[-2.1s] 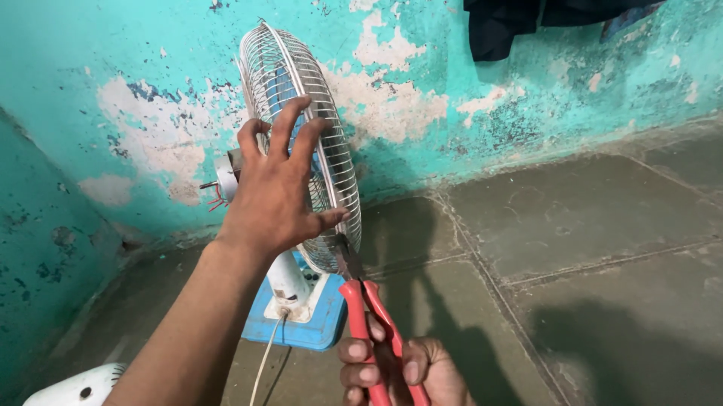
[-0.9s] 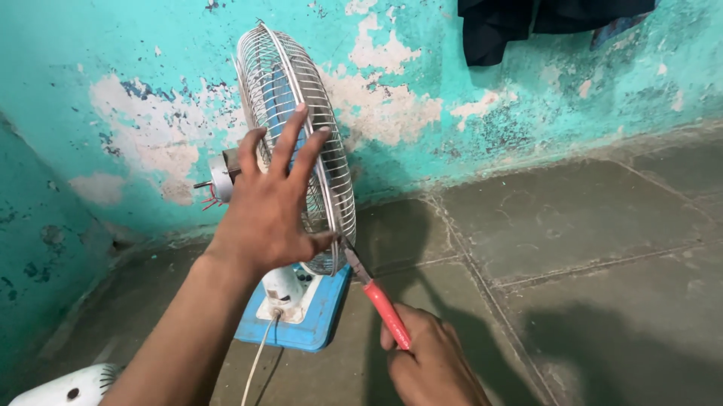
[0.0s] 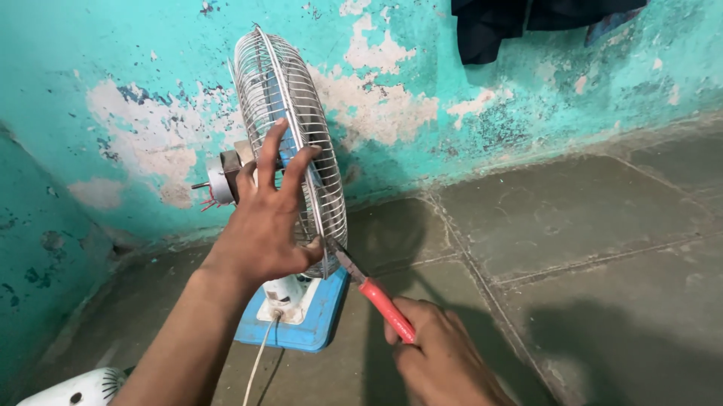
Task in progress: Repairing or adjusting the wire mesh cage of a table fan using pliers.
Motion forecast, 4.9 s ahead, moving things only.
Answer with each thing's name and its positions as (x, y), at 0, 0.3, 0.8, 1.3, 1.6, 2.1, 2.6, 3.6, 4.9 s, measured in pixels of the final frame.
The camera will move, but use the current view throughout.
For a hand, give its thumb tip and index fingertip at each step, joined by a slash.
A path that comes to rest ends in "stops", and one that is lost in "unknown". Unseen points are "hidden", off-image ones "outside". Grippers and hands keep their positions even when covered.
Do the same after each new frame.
red-handled pliers: (375, 294) (376, 293) (415, 305) (431, 332) (420, 318) (401, 242) (399, 237) (367, 264) (362, 85)
table fan with wire cage and blue base: (291, 186) (291, 193) (288, 191) (284, 195) (285, 198) (305, 211) (299, 202) (277, 201) (263, 187)
left hand: (316, 251)/(314, 150) (311, 244)/(315, 153) (308, 246)/(318, 154) (320, 242)/(313, 152) (327, 237)/(314, 154) (344, 215)/(317, 158) (329, 224)/(298, 161) (288, 252)/(249, 193) (285, 88)/(222, 65)
right hand: (411, 348)/(394, 320) (402, 335)/(391, 322) (433, 346)/(429, 340) (457, 361)/(447, 346) (445, 341)/(423, 321) (415, 294)/(394, 252) (418, 292)/(392, 249) (401, 319)/(368, 280) (406, 126)/(385, 122)

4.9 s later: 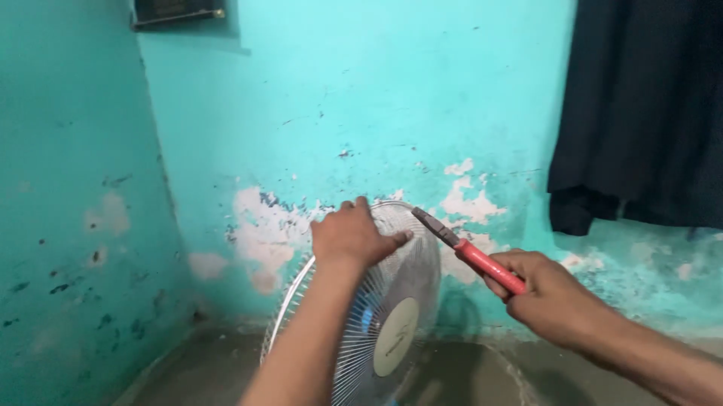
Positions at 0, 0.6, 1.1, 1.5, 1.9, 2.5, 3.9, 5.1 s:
red-handled pliers: (472, 255) (439, 238) (425, 241) (412, 242) (421, 241) (433, 233) (416, 218) (387, 217)
table fan with wire cage and blue base: (364, 316) (366, 319) (372, 348) (353, 344) (352, 330) (348, 330) (349, 325) (349, 321)
left hand: (405, 240)/(357, 209) (369, 285)/(362, 227) (377, 281)/(362, 227) (374, 250)/(353, 234) (371, 250)/(354, 235) (366, 249)/(358, 240) (364, 232)/(359, 231) (375, 244)/(370, 226)
right hand: (509, 301)/(488, 291) (488, 269)/(445, 262) (466, 271)/(450, 260) (452, 282)/(440, 257) (471, 263)/(444, 252) (477, 248)/(455, 264) (427, 245)/(423, 232) (396, 239)/(399, 234)

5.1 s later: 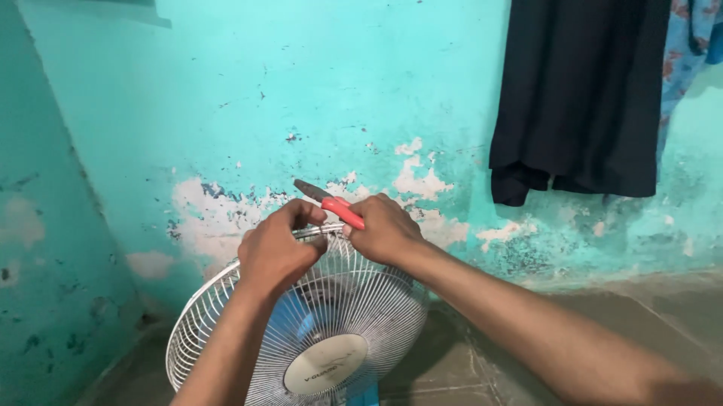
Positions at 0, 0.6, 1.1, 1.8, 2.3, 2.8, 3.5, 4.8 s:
red-handled pliers: (336, 208) (334, 209) (334, 208) (345, 210) (348, 213) (375, 189) (381, 189) (382, 197)
left hand: (324, 241)/(318, 220) (333, 226)/(312, 232) (329, 228)/(314, 230) (319, 221)/(329, 215) (330, 226)/(333, 234) (328, 242)/(318, 221) (330, 247)/(326, 228) (330, 243)/(330, 229)
right hand: (346, 230)/(350, 224) (344, 233)/(351, 235) (347, 233)/(343, 219) (354, 236)/(354, 222) (357, 239)/(356, 226) (422, 195)/(399, 176) (441, 169)/(373, 186) (426, 161)/(399, 169)

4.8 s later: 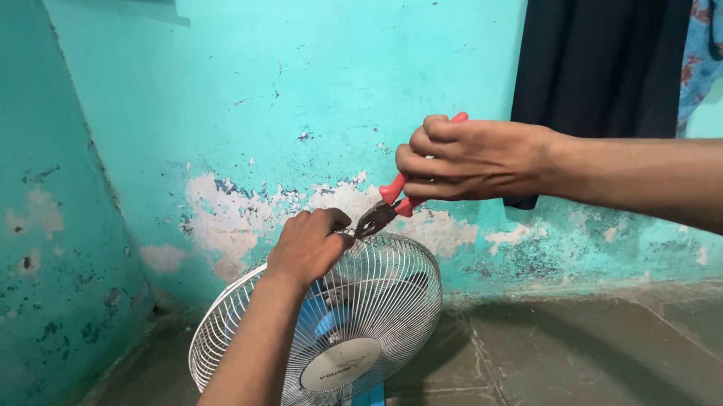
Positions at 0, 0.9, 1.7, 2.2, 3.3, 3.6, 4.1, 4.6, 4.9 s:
red-handled pliers: (399, 194) (400, 164) (381, 190) (399, 198) (413, 191) (401, 195) (399, 195) (402, 198) (415, 200)
left hand: (344, 239)/(344, 226) (337, 227)/(343, 227) (337, 232)/(348, 229) (339, 234)/(349, 232) (336, 236)/(347, 232) (334, 237)/(346, 235) (335, 237)/(347, 235) (336, 232)/(347, 232) (339, 230)/(349, 230)
right hand: (444, 160)/(416, 167) (460, 150)/(390, 149) (429, 134)/(391, 157) (420, 161)/(400, 171) (427, 156)/(401, 170) (422, 151)/(387, 166) (424, 155)/(404, 160) (434, 179)/(446, 162) (442, 179)/(436, 185)

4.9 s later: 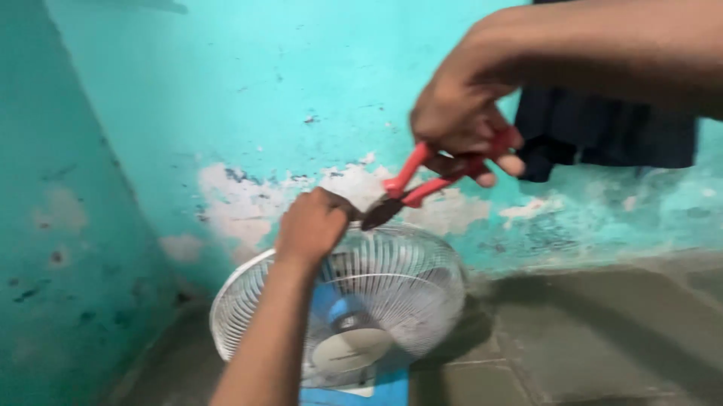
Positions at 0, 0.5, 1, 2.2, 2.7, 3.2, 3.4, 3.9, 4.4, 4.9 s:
red-handled pliers: (416, 183) (421, 131) (351, 182) (385, 182) (414, 285) (440, 378) outside hidden hidden hidden
left hand: (342, 214)/(353, 214) (347, 213)/(354, 211) (355, 228)/(343, 211) (356, 216)/(354, 214) (363, 217)/(370, 210) (362, 215)/(367, 207) (363, 214)/(367, 208) (362, 209)/(360, 206) stops
right hand: (446, 159)/(441, 165) (485, 148)/(466, 157) (348, 215)/(370, 221) (386, 212)/(389, 206) unknown

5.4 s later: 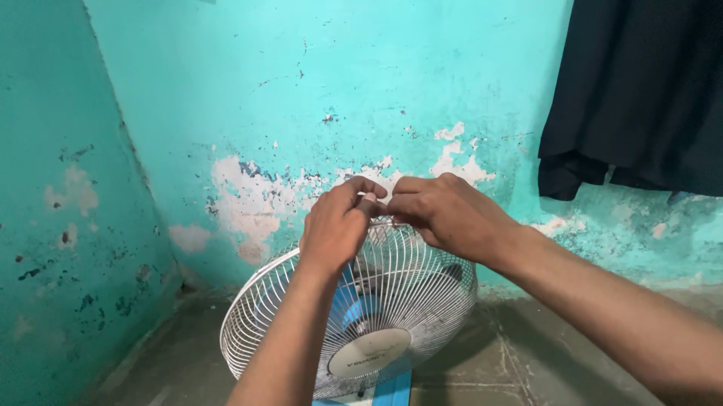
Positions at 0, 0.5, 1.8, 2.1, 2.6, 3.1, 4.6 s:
left hand: (371, 194)/(379, 194) (368, 202)/(380, 195) (368, 203)/(363, 172) (366, 204)/(364, 172) (369, 206)/(370, 179) stops
right hand: (398, 220)/(383, 207) (400, 220)/(398, 207) (410, 212)/(390, 206) (408, 219)/(405, 215) (405, 212)/(408, 225) (409, 217)/(396, 212) (417, 217)/(402, 215)

